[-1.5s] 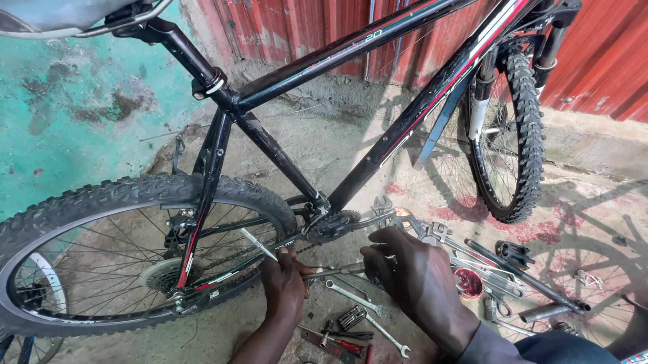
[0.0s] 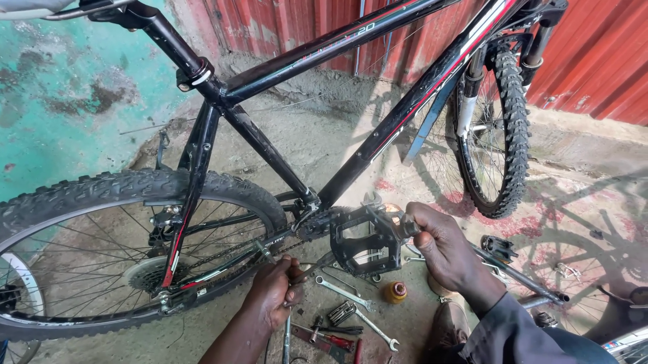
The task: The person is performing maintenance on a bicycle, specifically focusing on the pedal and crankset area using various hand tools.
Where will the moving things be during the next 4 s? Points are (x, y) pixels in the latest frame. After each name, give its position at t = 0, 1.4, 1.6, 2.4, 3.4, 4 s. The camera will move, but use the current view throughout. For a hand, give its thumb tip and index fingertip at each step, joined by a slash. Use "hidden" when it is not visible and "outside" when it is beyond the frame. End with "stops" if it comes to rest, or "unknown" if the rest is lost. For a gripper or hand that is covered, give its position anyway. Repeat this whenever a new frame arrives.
black plastic bicycle pedal: (366, 241) (373, 252) (371, 254) (365, 254) (353, 284) (337, 315)
Y-shaped socket wrench: (292, 283) (250, 262) (248, 260) (251, 254) (272, 287) (281, 317)
left hand: (287, 257)/(296, 264) (235, 234)/(254, 251) (231, 236)/(251, 250) (242, 228)/(264, 237) (270, 275)/(278, 279) (284, 309)/(288, 314)
right hand: (418, 235)/(412, 242) (409, 228)/(393, 250) (407, 232)/(402, 257) (401, 229)/(390, 253) (378, 266)/(370, 273) (353, 303)/(354, 313)

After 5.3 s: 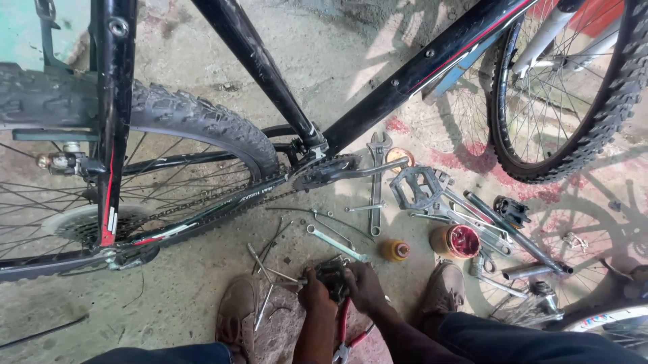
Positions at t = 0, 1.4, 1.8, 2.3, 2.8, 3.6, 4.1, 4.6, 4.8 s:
black plastic bicycle pedal: (333, 277) (325, 288) (321, 285) (324, 282) (328, 282) stops
silver open-end wrench: (369, 288) (369, 288) (369, 288) (369, 288) (369, 288) (361, 270) (358, 268) (369, 275) (367, 274)
left hand: (304, 269)/(318, 280) (301, 277)/(304, 280) (302, 277)/(317, 278) (299, 280)/(315, 282) (301, 279)/(314, 280) (301, 279)/(317, 282) stops
right hand: (345, 271)/(347, 283) (332, 278)/(337, 269) (331, 277)/(329, 272) (355, 291)/(352, 297) (361, 306)/(354, 322) (361, 279)/(363, 300) (355, 271)/(358, 284) (347, 265)/(338, 275) (351, 277)/(345, 282)

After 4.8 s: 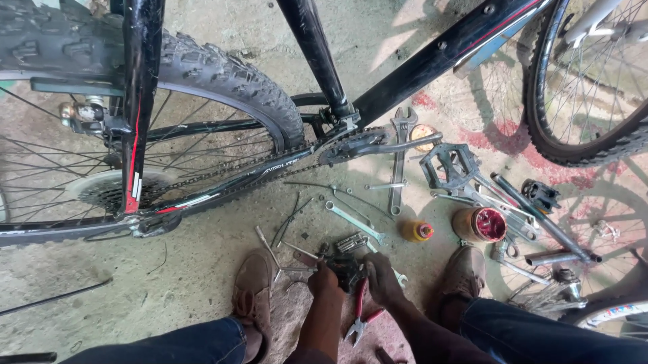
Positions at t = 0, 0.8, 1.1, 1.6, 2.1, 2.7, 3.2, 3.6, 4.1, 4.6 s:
small thin metal spanner: hidden (379, 251) (372, 245) (371, 250) (371, 250) (368, 251) (369, 249) (379, 255) (377, 265) (363, 268)
left hand: (318, 262)/(330, 267) (317, 254)/(338, 262) (311, 264)/(329, 257) (312, 263)/(331, 254) (312, 262)/(332, 261) (314, 258)/(331, 258) (325, 246)/(339, 254) (322, 244)/(338, 257) stops
right hand: (367, 263)/(360, 267) (388, 264)/(365, 271) (367, 258)/(364, 271) (367, 267)/(365, 265) (368, 265)/(365, 266) (364, 265)/(362, 265) (365, 265)/(363, 261) (382, 267)/(374, 266) (383, 275)/(377, 292) (368, 279)/(358, 303)

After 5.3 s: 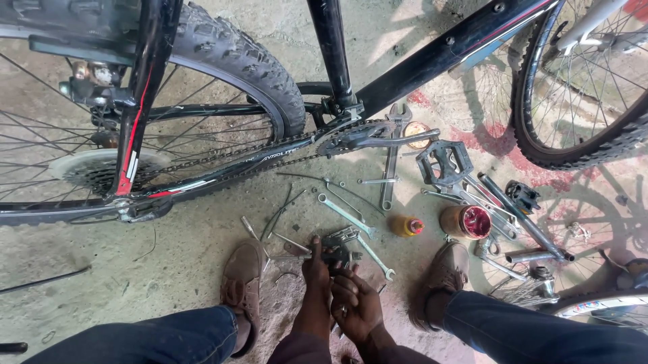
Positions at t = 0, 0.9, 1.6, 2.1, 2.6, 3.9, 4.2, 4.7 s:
black plastic bicycle pedal: (336, 255) (335, 253) (329, 254) hidden hidden (343, 259) (365, 250) (376, 248)
right hand: (350, 274)/(355, 274) (344, 269)/(352, 289) (344, 260)/(348, 277) (333, 246)/(341, 254) (349, 218)/(356, 222) (364, 260)/(357, 261) (376, 254)/(363, 253) (374, 251)/(364, 235)

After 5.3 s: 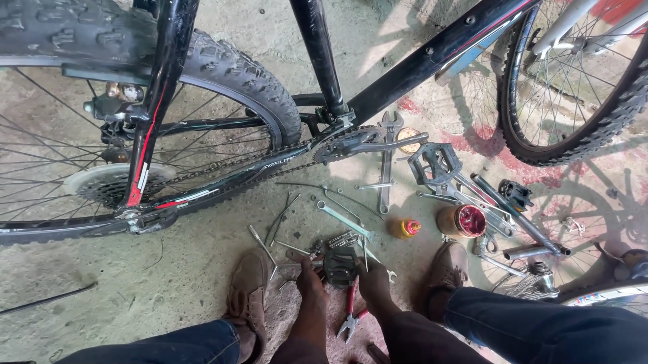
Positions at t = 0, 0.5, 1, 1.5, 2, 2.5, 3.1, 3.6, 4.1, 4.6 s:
black plastic bicycle pedal: (340, 266) (334, 263) (337, 261) (326, 259) (337, 258) stops
small thin metal spanner: (364, 255) (357, 251) (354, 248) (344, 252) (352, 247) (365, 261) (363, 270) (362, 273) (357, 262) hidden
left hand: (305, 259)/(319, 259) (303, 259)/(317, 260) (318, 247)/(332, 251) (297, 248)/(314, 245) (313, 248)/(325, 255) (310, 247)/(321, 253) (310, 245)/(321, 252) (307, 247)/(321, 247) (310, 249)/(324, 249) (314, 245)/(326, 246)
right hand: (358, 263)/(353, 264) (351, 259)/(349, 262) (346, 258)/(347, 258) (341, 268)/(337, 254) (347, 255)/(349, 256) (367, 277)/(366, 281) (368, 284)/(370, 285) (366, 281)/(367, 287) (357, 271)/(352, 287) (358, 268)/(355, 279)

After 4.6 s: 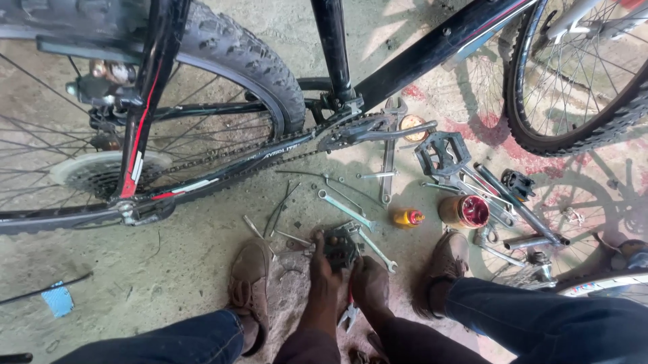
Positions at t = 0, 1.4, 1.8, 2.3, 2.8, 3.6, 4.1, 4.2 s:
black plastic bicycle pedal: (339, 248) (343, 255) (343, 249) (341, 248) (343, 244) (346, 244) (352, 252) (351, 248)
left hand: (316, 237)/(328, 238) (323, 242)/(337, 245) (313, 247)/(328, 236) (304, 244)/(325, 238) (305, 244)/(329, 242) (313, 254)/(317, 269) (294, 227)/(287, 247) (295, 224)/(291, 244)
right hand: (361, 262)/(358, 273) (367, 271)/(366, 278) (357, 252)/(350, 262) (352, 250)/(348, 253) (349, 247)/(348, 258) (366, 246)/(359, 257) (368, 255)/(353, 254) (367, 255)/(353, 253)

